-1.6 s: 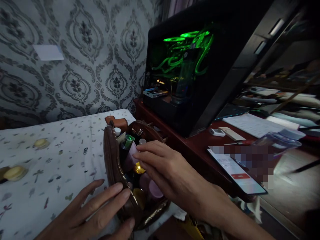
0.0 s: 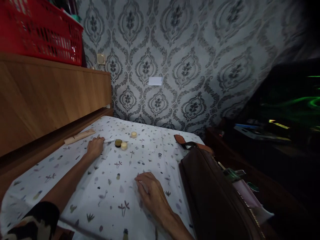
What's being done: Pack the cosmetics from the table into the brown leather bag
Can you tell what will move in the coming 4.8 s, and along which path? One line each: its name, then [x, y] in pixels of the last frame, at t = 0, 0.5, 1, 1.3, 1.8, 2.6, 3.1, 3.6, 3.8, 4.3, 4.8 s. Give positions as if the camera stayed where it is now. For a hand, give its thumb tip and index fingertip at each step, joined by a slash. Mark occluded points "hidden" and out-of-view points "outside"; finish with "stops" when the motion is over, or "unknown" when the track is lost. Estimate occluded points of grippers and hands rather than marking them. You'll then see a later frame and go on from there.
slim white cosmetic stick: [106, 141] [108, 145] [110, 159] [111, 166] [113, 173] [125, 194] [138, 178] [141, 169] [142, 166] [142, 166] [143, 168]
left hand: [102, 143]/[105, 142] [111, 147]/[108, 144] [111, 166]/[110, 156] [105, 174]/[108, 164] [110, 176]/[112, 171] [117, 199]/[132, 189] [140, 180]/[141, 178] [138, 157]/[140, 167] [141, 163]/[140, 164] [140, 162]/[137, 167] [141, 164]/[137, 168]
right hand: [140, 182]/[134, 183] [139, 182]/[134, 183] [139, 183]/[134, 182] [139, 183]/[134, 182] [139, 183]/[134, 182] [134, 185]/[131, 184] [144, 172]/[143, 178] [148, 168]/[147, 169] [152, 166]/[151, 169] [151, 167]/[150, 170] [152, 167]/[151, 172]

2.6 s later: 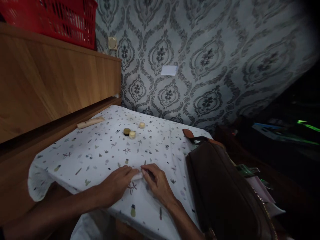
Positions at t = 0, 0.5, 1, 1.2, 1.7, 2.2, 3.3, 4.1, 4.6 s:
slim white cosmetic stick: [137, 176] [150, 163] [152, 156] [154, 153] [155, 153] [155, 155] [154, 153] [153, 154] [154, 156]
left hand: [127, 180]/[141, 173] [149, 166]/[150, 165] [149, 145]/[149, 155] [151, 151]/[149, 152] [151, 150]/[146, 154] [152, 152]/[147, 155] [150, 153]/[148, 153] [151, 153]/[148, 155] [151, 157]/[150, 156]
right hand: [143, 170]/[140, 168] [155, 159]/[152, 165] [159, 156]/[156, 157] [163, 154]/[160, 157] [162, 155]/[159, 158] [163, 155]/[160, 160] [162, 155]/[160, 159] [161, 155]/[159, 161] [164, 155]/[161, 163]

